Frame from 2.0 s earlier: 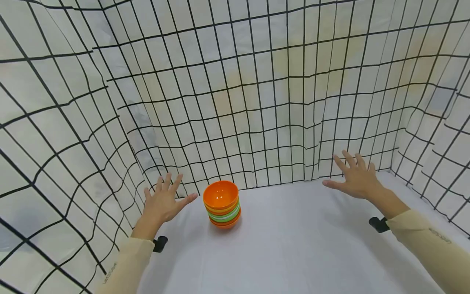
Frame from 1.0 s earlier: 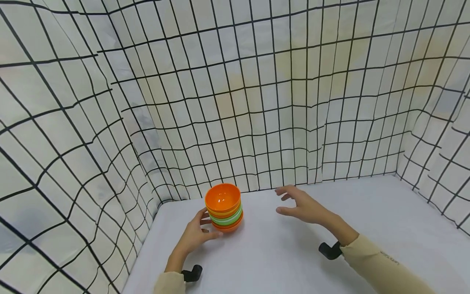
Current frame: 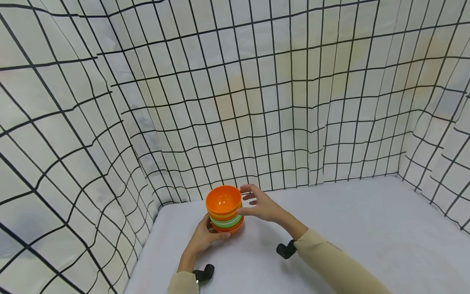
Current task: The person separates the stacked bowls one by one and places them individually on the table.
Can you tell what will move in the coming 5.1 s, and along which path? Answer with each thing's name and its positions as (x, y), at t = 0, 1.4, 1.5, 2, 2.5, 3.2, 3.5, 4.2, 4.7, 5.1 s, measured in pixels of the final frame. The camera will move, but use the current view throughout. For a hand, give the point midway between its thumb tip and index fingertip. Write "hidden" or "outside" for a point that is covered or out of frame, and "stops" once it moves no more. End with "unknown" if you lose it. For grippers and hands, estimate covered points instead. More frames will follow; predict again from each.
orange plastic bowl: (223, 200) (223, 200) (223, 200) (234, 191) (262, 192) (287, 197) (291, 197) (302, 194) (308, 194) (314, 194)
right hand: (229, 198) (218, 197) (218, 197) (227, 190) (255, 191) (280, 196) (283, 196) (294, 193) (301, 193) (306, 192)

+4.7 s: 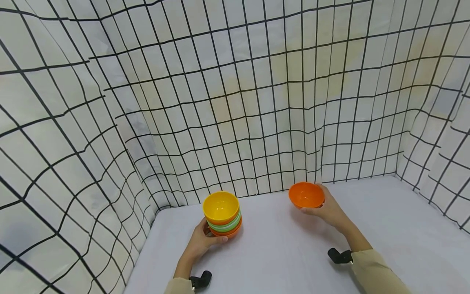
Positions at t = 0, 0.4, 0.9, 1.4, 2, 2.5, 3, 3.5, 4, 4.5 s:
orange plastic bowl: (306, 196) (312, 196) (324, 195) (333, 197) (338, 197) (340, 195) (343, 194) stops
right hand: (299, 195) (304, 194) (316, 194) (326, 198) (332, 197) (333, 196) (338, 194) stops

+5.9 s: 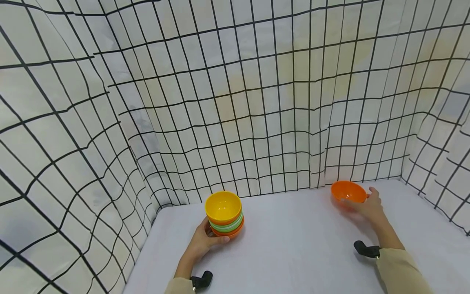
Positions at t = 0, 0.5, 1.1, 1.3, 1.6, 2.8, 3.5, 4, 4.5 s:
yellow plastic bowl: (223, 207) (223, 207) (223, 207) (223, 207) (223, 207) (223, 207) (223, 207) (226, 201) (238, 194)
right hand: (348, 191) (333, 177) (273, 201) (259, 213) (241, 217) (218, 204) (217, 204) (219, 199) (231, 193)

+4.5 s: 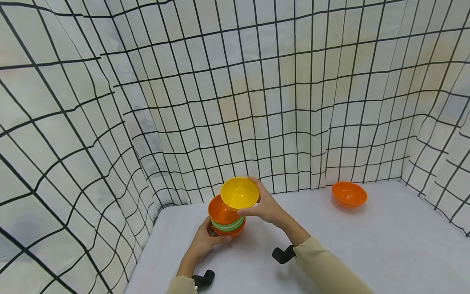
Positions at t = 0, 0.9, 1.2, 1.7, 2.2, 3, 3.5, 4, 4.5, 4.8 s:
yellow plastic bowl: (239, 194) (280, 197) (284, 198) (290, 196) (294, 196) (302, 196) (306, 197) (308, 199) stops
right hand: (234, 193) (272, 195) (277, 196) (283, 194) (287, 194) (294, 195) (299, 196) (301, 198) stops

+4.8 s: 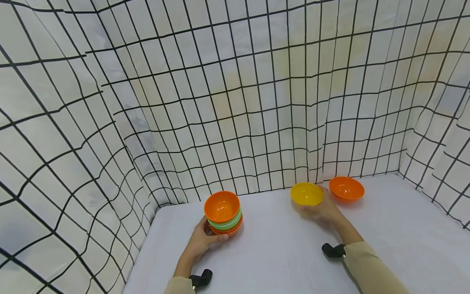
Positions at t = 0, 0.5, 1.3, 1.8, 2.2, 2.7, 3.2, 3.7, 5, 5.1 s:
right hand: (299, 196) (299, 195) (300, 195) (300, 195) (300, 194) (300, 194) (302, 191) (295, 184) (235, 209) (231, 207)

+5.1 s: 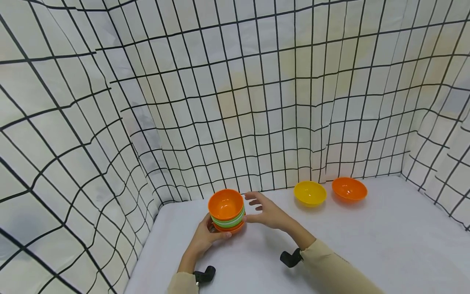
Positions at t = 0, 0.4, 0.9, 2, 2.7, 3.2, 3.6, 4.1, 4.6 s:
orange plastic bowl: (225, 205) (225, 205) (226, 204) (226, 201) (238, 191) (255, 188) (262, 190) (268, 194) (271, 199)
right hand: (235, 205) (225, 203) (221, 202) (221, 199) (231, 189) (247, 188) (256, 189) (262, 193) (265, 197)

